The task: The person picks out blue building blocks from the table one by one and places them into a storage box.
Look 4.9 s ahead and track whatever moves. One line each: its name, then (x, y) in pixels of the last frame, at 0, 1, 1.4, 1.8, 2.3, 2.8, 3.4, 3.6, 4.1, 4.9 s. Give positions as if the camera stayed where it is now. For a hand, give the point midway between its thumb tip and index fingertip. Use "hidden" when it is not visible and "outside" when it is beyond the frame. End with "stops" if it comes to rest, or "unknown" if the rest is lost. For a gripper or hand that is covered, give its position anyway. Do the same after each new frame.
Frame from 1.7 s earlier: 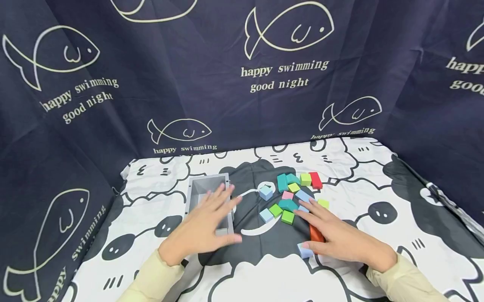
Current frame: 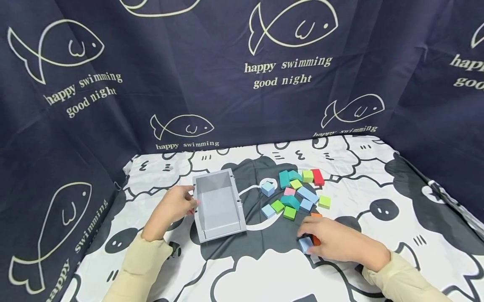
light blue cube block: (306, 244) (301, 238) (290, 217) (267, 201) (231, 194) (217, 194) (213, 202) (214, 204) stops
right hand: (307, 247) (301, 242) (291, 221) (268, 204) (231, 197) (217, 197) (217, 206) (219, 207) (219, 206) (225, 196)

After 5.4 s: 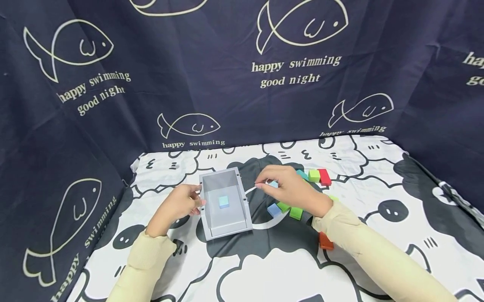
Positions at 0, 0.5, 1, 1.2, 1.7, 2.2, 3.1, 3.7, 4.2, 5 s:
long light blue rectangular block: (313, 194) (313, 194) (313, 194) (313, 194) (312, 192) (311, 192) (311, 192) (312, 192) (310, 190) (296, 181)
right hand: (261, 187) (290, 183) (310, 190) (313, 192) (315, 194) (316, 195) (316, 195) (317, 194) (313, 190) (298, 182)

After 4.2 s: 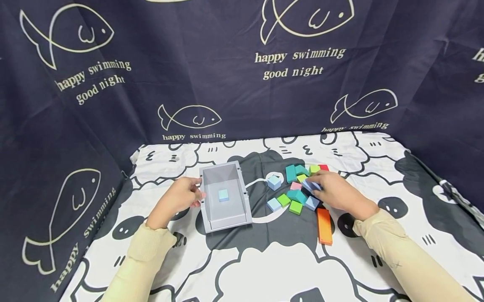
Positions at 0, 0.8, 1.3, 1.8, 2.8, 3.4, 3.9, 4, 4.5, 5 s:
long light blue rectangular block: (312, 186) (298, 177) (284, 174) (267, 170) (234, 176) (220, 189) (219, 196) (220, 200) (222, 204) (222, 204)
right hand: (314, 186) (300, 178) (287, 174) (269, 169) (236, 176) (222, 190) (223, 199) (223, 201) (228, 204) (228, 205)

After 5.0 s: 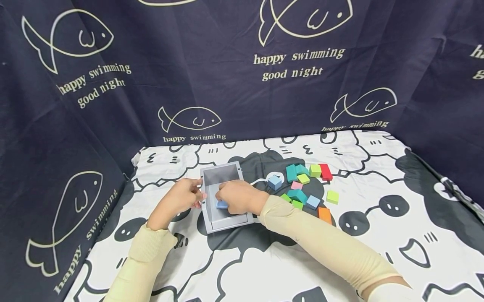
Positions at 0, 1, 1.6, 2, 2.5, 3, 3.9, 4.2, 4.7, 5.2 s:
right hand: (229, 206) (229, 205) (229, 205) (223, 203) (221, 201) (222, 201) (253, 169) (263, 163) (283, 156) (298, 169)

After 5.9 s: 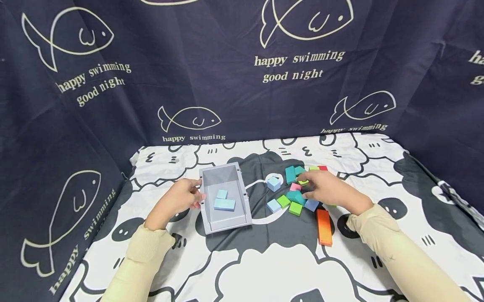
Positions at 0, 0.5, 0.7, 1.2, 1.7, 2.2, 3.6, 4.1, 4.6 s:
light blue cube block: (312, 204) (310, 203) (310, 202) (311, 202) (311, 202) (310, 201) (304, 185) (292, 180) (279, 178)
right hand: (305, 189) (308, 201) (309, 202) (310, 204) (311, 205) (311, 205) (303, 187) (290, 181) (275, 179)

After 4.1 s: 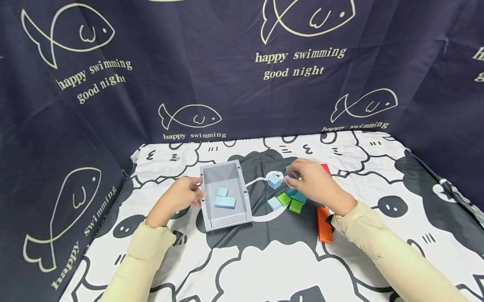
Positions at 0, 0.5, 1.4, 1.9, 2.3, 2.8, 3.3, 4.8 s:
light blue cube block: (292, 177) (279, 175) (248, 181) (235, 191) (229, 198) (224, 208) (220, 210) (215, 212)
right hand: (290, 178) (276, 177) (244, 185) (232, 195) (228, 204) (224, 213) (222, 215) (219, 217)

